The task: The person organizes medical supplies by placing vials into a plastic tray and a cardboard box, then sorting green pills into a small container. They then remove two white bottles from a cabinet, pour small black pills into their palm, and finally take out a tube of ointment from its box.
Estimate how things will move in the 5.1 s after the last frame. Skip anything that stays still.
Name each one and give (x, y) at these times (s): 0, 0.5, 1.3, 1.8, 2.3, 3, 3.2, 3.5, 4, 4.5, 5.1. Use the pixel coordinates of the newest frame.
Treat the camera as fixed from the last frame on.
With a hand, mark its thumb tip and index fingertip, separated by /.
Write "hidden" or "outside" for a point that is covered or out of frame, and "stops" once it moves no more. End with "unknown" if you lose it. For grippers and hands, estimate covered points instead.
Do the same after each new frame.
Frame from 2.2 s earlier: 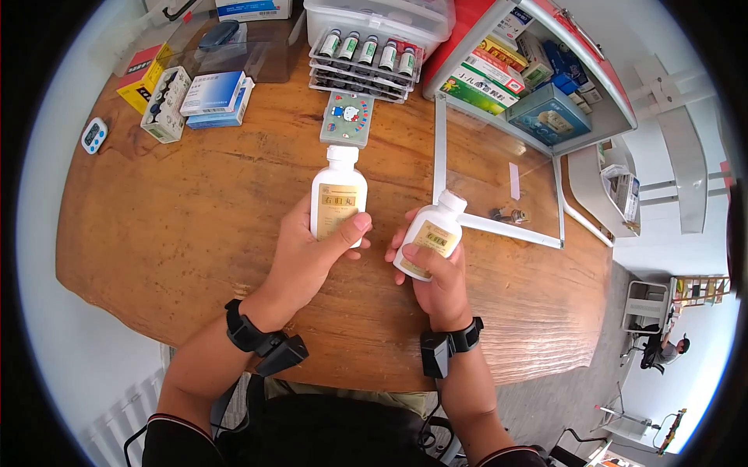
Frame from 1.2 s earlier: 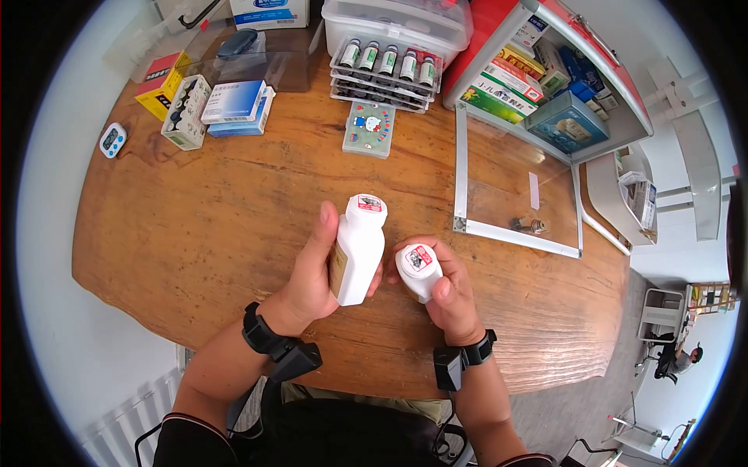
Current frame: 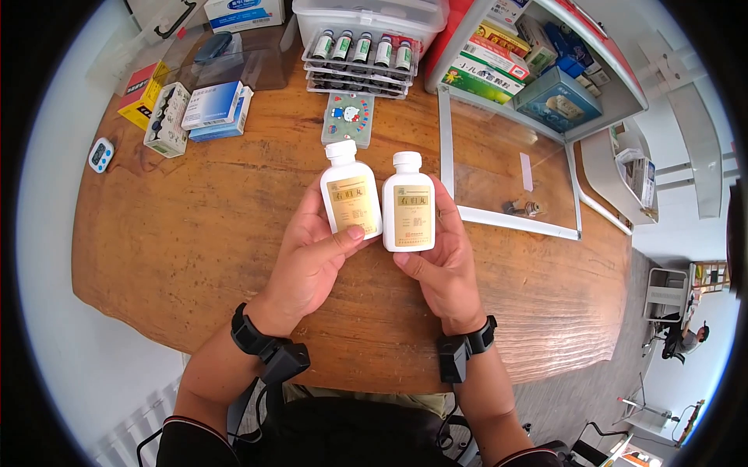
white medicine bottle with gold label: (351, 195) (353, 196) (358, 199) (361, 201) (365, 203) (394, 210) (398, 221) (395, 232) stops
white medicine bottle with gold label: (408, 207) (410, 205) (411, 206) (410, 207) (412, 207) (425, 215) (392, 189) (379, 183) stops
left hand: (360, 227)/(347, 168) (348, 235)/(347, 167) (340, 236)/(349, 169) (336, 234)/(353, 173) (347, 230)/(356, 172) (370, 234)/(380, 194) (392, 261)/(380, 197) (398, 280)/(373, 193) (404, 289)/(378, 190) (405, 289)/(379, 188) (403, 283)/(378, 191)
right hand: (395, 256)/(430, 178) (396, 253)/(428, 180) (396, 253)/(428, 180) (398, 253)/(427, 179) (396, 254)/(427, 179) (405, 234)/(429, 184) (411, 236)/(425, 186) (420, 224)/(413, 188) stops

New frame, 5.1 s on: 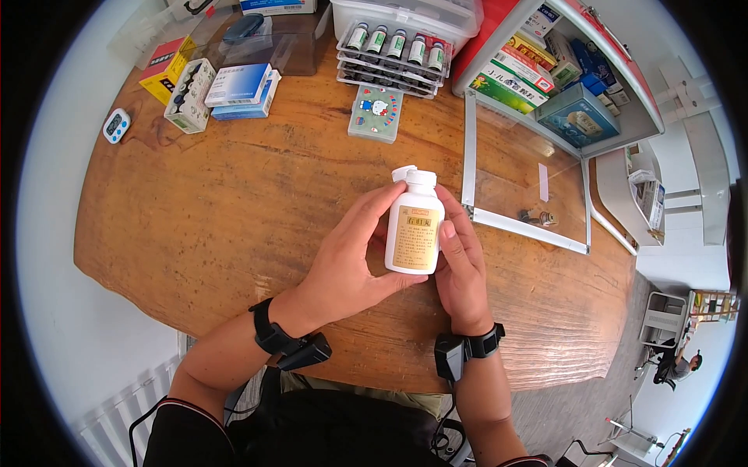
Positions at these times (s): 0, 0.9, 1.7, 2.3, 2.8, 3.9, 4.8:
left hand: (421, 279)/(406, 185) (413, 275)/(403, 182) (395, 271)/(400, 184) (393, 269)/(397, 183) (396, 271)/(402, 183) (400, 267)/(404, 178) unknown

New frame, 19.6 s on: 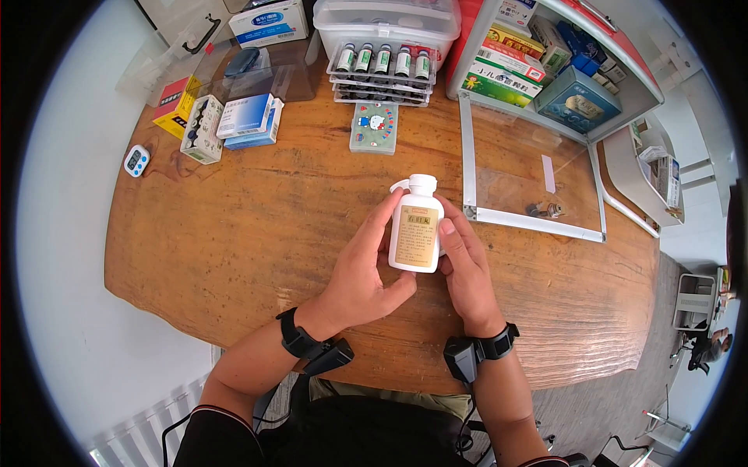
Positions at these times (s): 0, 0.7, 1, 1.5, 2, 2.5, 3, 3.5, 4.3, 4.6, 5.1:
white medicine bottle with gold label: (416, 228) (419, 227) (419, 227) (415, 227) (411, 227) (409, 228) (416, 227) (418, 228) (421, 235) (429, 238) (434, 243)
left hand: (408, 273)/(398, 189) (417, 275)/(398, 192) (418, 277)/(398, 192) (409, 273)/(395, 189) (398, 266)/(394, 187) (403, 259)/(395, 187) (405, 272)/(395, 189) (422, 277)/(399, 190) (426, 282)/(394, 196) (425, 287)/(401, 202) (430, 290)/(422, 209)
right hand: (445, 220)/(429, 198) (448, 219)/(429, 198) (449, 218)/(429, 197) (443, 221)/(428, 199) (438, 224)/(428, 201) (435, 225)/(428, 201) (442, 222)/(428, 200) (448, 220)/(429, 199) (459, 227)/(434, 209) (447, 239)/(436, 216) (420, 250)/(430, 218)

